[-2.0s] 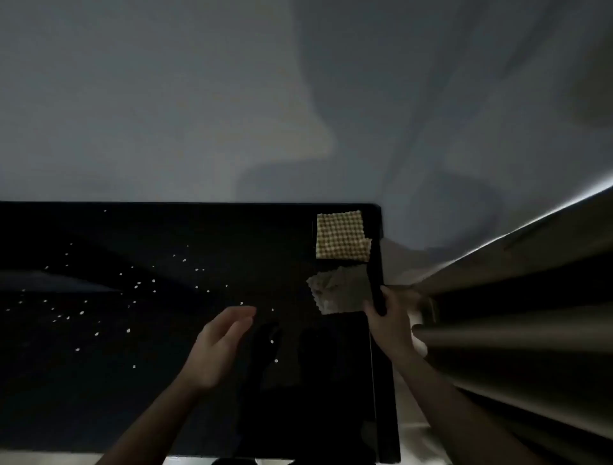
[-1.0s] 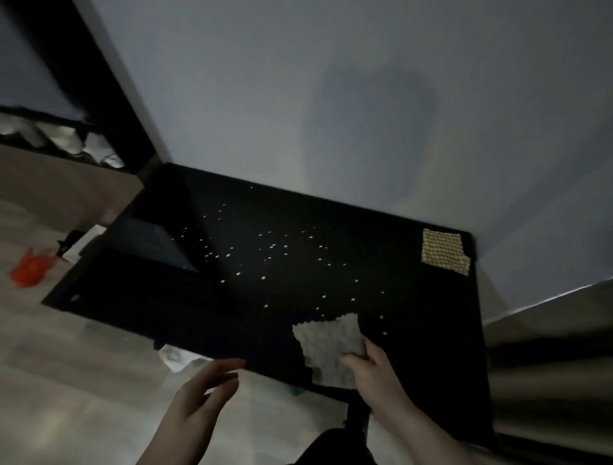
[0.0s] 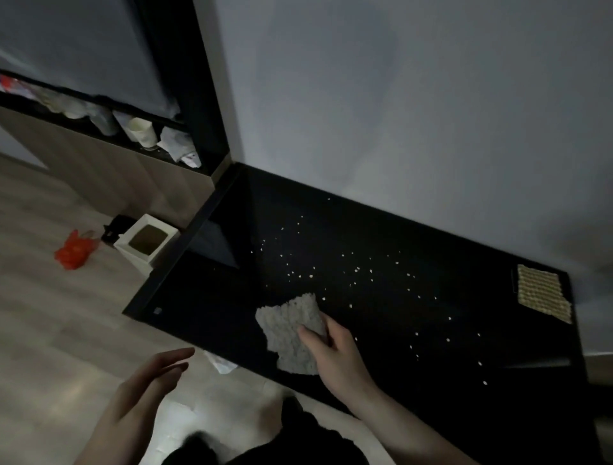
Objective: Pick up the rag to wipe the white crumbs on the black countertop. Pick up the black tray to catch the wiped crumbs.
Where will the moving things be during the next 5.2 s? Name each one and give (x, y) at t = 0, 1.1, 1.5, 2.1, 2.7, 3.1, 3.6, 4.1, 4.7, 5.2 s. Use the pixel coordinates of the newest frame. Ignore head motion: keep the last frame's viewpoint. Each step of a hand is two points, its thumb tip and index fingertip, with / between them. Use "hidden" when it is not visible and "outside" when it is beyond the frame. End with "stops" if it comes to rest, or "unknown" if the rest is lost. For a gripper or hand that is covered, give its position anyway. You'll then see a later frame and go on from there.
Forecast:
grey cloth rag: (292, 333) (159, 297) (153, 253) (219, 212) (207, 209) (216, 220) (192, 245) (206, 262) (226, 267) (192, 289)
black square tray: hidden (179, 264) (179, 264) (179, 264) (185, 267) (157, 272) (95, 302) (92, 346) (112, 362) (151, 374)
left hand: (175, 372)/(194, 348) (55, 264)/(72, 265) (102, 238)/(106, 245) (158, 266)/(153, 268) (162, 264)/(161, 264) (130, 269)/(132, 274) (55, 308)/(49, 311) (55, 348)/(46, 350) (68, 368)/(60, 370) (105, 391)/(103, 397)
right hand: (302, 327)/(295, 312) (168, 294)/(167, 285) (162, 251)/(162, 244) (204, 225)/(220, 207) (195, 214)/(214, 203) (201, 230)/(213, 216) (195, 255)/(198, 236) (189, 280)/(201, 260) (224, 291)/(229, 262) (188, 314)/(187, 292)

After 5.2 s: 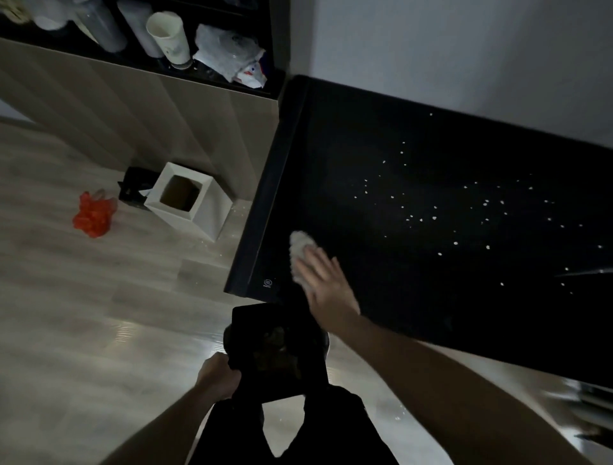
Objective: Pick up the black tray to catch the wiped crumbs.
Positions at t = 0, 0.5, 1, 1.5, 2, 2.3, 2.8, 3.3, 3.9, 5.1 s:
grey cloth rag: (303, 254) (370, 236) (372, 181) (308, 309) (420, 195) (416, 208) (326, 329) (484, 223) (344, 307) (335, 328)
black square tray: (275, 351) (303, 349) (302, 346) (302, 346) (316, 339) (318, 340) (321, 349) (328, 346) (325, 348) (327, 356)
left hand: (231, 375)/(231, 381) (256, 369)/(258, 361) (255, 360)/(251, 366) (257, 359)/(259, 360) (268, 351)/(269, 352) (270, 352)/(270, 352) (272, 360)/(273, 360) (278, 355)/(278, 362) (280, 358)/(280, 362) (276, 365)/(282, 366)
right hand: (307, 284)/(298, 258) (384, 256)/(374, 232) (362, 200)/(358, 180) (323, 330)/(301, 315) (431, 217)/(424, 193) (404, 229)/(404, 205) (344, 344)/(322, 329) (485, 248)/(492, 213) (359, 332)/(339, 301) (350, 356)/(329, 326)

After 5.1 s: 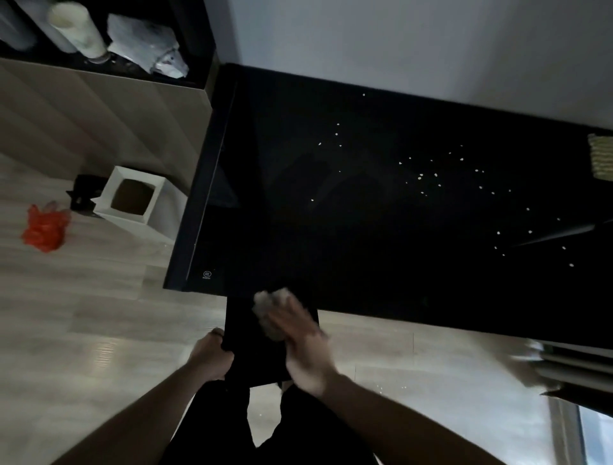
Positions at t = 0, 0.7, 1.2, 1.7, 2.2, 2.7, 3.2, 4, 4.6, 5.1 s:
grey cloth rag: (275, 312) (340, 150) (280, 256) (276, 278) (348, 155) (353, 105) (281, 222) (347, 141) (368, 97) (322, 243)
black square tray: (270, 340) (266, 335) (263, 332) (252, 341) (269, 335) (279, 328) (271, 327) (268, 331) (278, 327) (303, 332)
left hand: (223, 355)/(227, 356) (216, 350)/(213, 351) (217, 354)/(217, 363) (203, 360)/(203, 368) (222, 358)/(219, 366) (236, 353)/(237, 362) (229, 353)/(230, 360) (221, 359)/(224, 365) (238, 350)/(243, 357) (264, 356)/(265, 365)
right hand: (292, 337)/(267, 310) (347, 170)/(340, 143) (293, 280)/(271, 258) (294, 301)/(280, 270) (359, 175)/(352, 146) (346, 124)/(344, 102) (294, 247)/(269, 229) (357, 155)/(350, 130) (364, 117)/(362, 94) (334, 267)/(313, 248)

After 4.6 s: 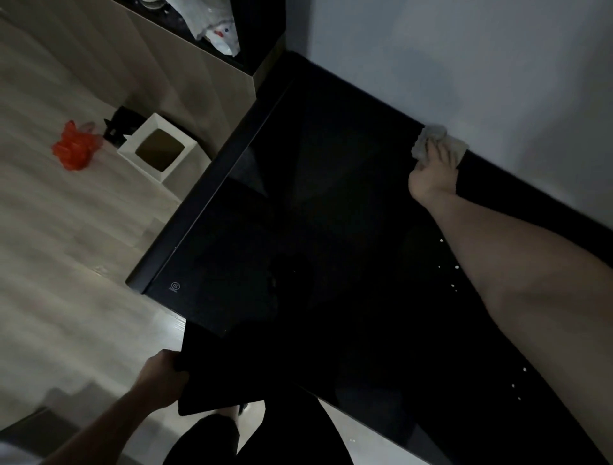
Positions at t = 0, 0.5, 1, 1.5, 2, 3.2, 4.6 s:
grey cloth rag: (437, 148) (313, 302) (323, 391) (515, 269) (434, 302) (477, 229) (604, 387)
black square tray: (235, 363) (254, 386) (273, 411) (300, 409) (320, 422) (321, 416) outside
left hand: (181, 374)/(183, 385) (203, 396)/(199, 410) (213, 426)/(218, 435) (244, 426)/(248, 440) (268, 436)/(272, 446) (268, 433)/(271, 445) outside
right hand: (423, 169)/(432, 140) (315, 335)/(301, 303) (338, 423)/(330, 383) (518, 289)/(524, 262) (432, 332)/(425, 299) (469, 254)/(468, 224) (608, 408)/outside

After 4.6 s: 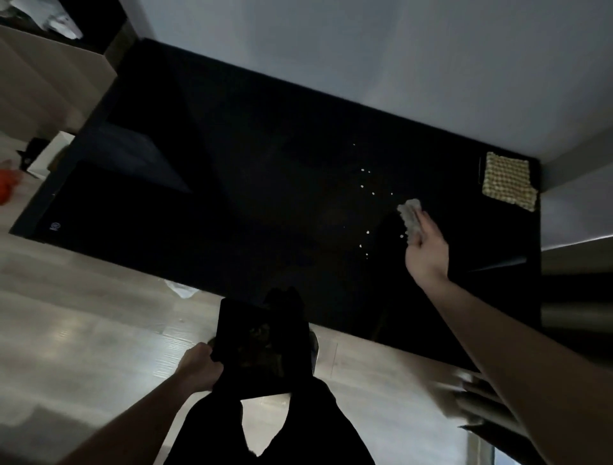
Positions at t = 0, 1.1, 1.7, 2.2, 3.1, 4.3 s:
grey cloth rag: (411, 220) (349, 240) (370, 196) (298, 327) (328, 198) (349, 151)
black square tray: (262, 349) (291, 347) (293, 345) (290, 347) (285, 341) (286, 336)
left hand: (213, 372)/(210, 377) (245, 368)/(244, 372) (248, 368)/(248, 372) (247, 368)/(245, 372) (238, 365)/(240, 366) (240, 358)/(243, 363)
right hand: (416, 233)/(419, 210) (369, 263)/(356, 232) (374, 224)/(363, 199) (328, 333)/(296, 323) (341, 219)/(324, 201) (352, 171)/(342, 152)

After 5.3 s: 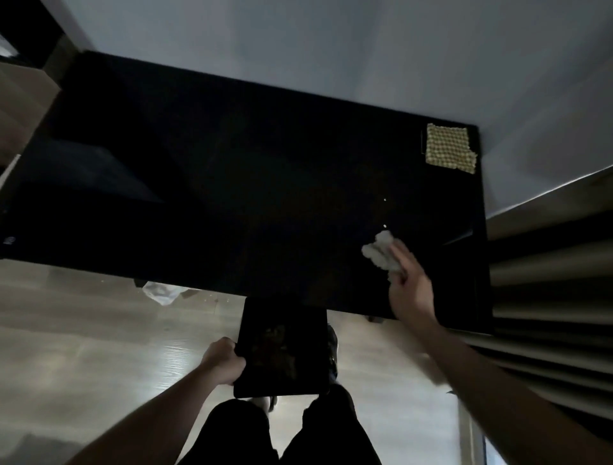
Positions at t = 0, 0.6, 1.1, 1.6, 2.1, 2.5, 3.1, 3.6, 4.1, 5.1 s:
grey cloth rag: (383, 253) (376, 239) (354, 299) (414, 177) (338, 302) (404, 257) (408, 252) (375, 300) (465, 224) (243, 313)
black square tray: (283, 347) (316, 348) (324, 347) (325, 345) (326, 344) (329, 344) (335, 346) (332, 348) (328, 350) (207, 376)
left hand: (237, 363)/(239, 371) (274, 372)/(278, 377) (289, 375)/(283, 380) (288, 375)/(283, 381) (290, 372)/(291, 372) (292, 373)/(289, 374) (297, 371)/(296, 372) (295, 376)/(289, 378) (290, 377)/(286, 380) (155, 418)/(160, 425)
right hand: (398, 276)/(388, 245) (379, 268)/(373, 238) (381, 316)/(358, 289) (414, 193)/(406, 176) (357, 316)/(330, 301) (429, 278)/(410, 247) (416, 279)/(403, 254) (401, 314)/(381, 288) (461, 242)/(461, 226) (268, 327)/(244, 305)

